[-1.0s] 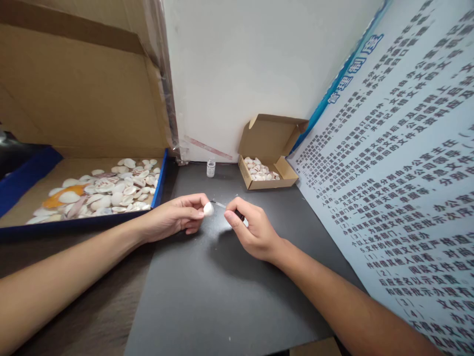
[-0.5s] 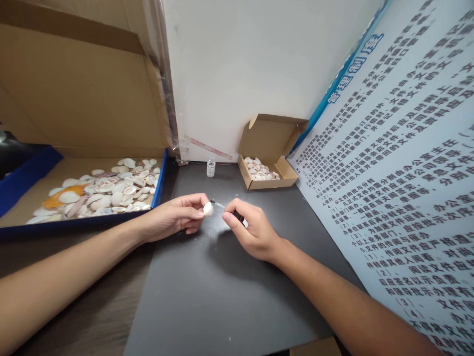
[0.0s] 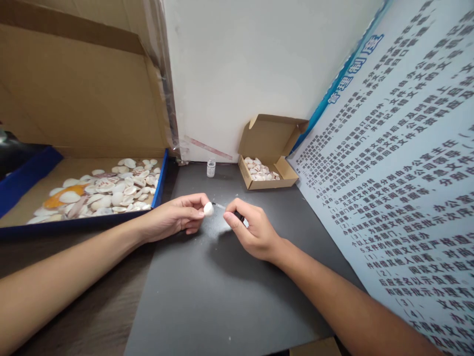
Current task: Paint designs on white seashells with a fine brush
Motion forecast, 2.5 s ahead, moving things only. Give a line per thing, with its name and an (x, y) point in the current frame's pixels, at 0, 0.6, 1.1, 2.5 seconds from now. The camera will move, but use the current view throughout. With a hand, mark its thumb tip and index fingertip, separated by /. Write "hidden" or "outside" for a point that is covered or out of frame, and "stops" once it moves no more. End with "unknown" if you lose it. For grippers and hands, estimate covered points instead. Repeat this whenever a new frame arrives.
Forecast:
right hand: (225, 215)/(230, 224) (224, 219)/(227, 227) (223, 219)/(227, 227) (219, 224)/(227, 232)

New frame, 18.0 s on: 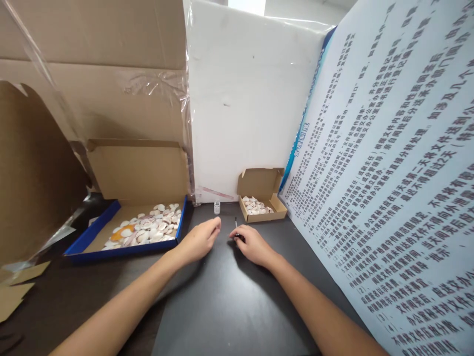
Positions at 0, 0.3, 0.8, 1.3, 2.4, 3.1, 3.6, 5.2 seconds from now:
fine brush with black cap handle: (237, 229) (240, 229) (239, 222) (251, 220) (255, 221) (255, 225) (256, 226) hidden
small clear glass bottle: (217, 208) (217, 208) (216, 206) (223, 207) (244, 224) stops
left hand: (217, 231)/(216, 236) (212, 212)/(212, 207) (219, 209)/(217, 209) (225, 210)/(223, 211) (241, 227)/(242, 224) (242, 232)/(246, 228) stops
right hand: (236, 239)/(229, 240) (240, 238)/(232, 237) (239, 226)/(233, 230) (248, 222)/(249, 227) (255, 221)/(253, 225) (253, 217)/(256, 228) (254, 216)/(257, 229) unknown

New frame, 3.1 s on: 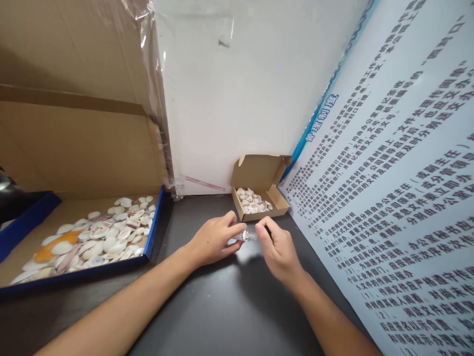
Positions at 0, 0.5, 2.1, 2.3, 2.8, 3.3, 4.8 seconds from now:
fine brush with black cap handle: (258, 235) (258, 236) hidden (270, 226) (263, 232) (257, 235) (265, 227)

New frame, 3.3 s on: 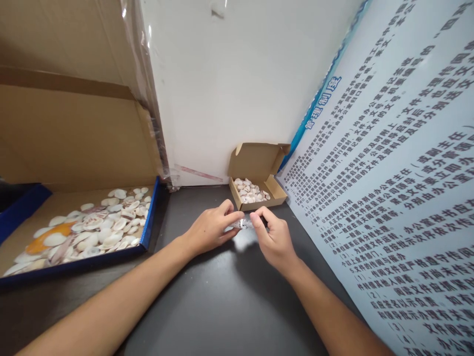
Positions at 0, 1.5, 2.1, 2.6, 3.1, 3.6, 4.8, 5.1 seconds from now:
fine brush with black cap handle: (254, 223) (263, 215) (266, 217) (267, 217) (266, 217) (268, 214) (264, 201) (277, 195)
small clear glass bottle: (239, 224) (239, 220) (241, 220) (243, 223) (241, 221) (231, 211) (206, 194) (206, 194)
left hand: (236, 226)/(241, 219) (240, 227)/(239, 219) (239, 226)/(238, 218) (239, 228)/(240, 220) (239, 227)/(238, 219) (232, 217)/(231, 212) (218, 212)/(218, 209) (252, 198)/(254, 201)
right hand: (252, 215)/(255, 228) (272, 201)/(268, 217) (275, 204)/(271, 220) (271, 206)/(269, 221) (272, 206)/(271, 221) (278, 204)/(274, 219) (262, 207)/(263, 206) (276, 200)/(276, 200)

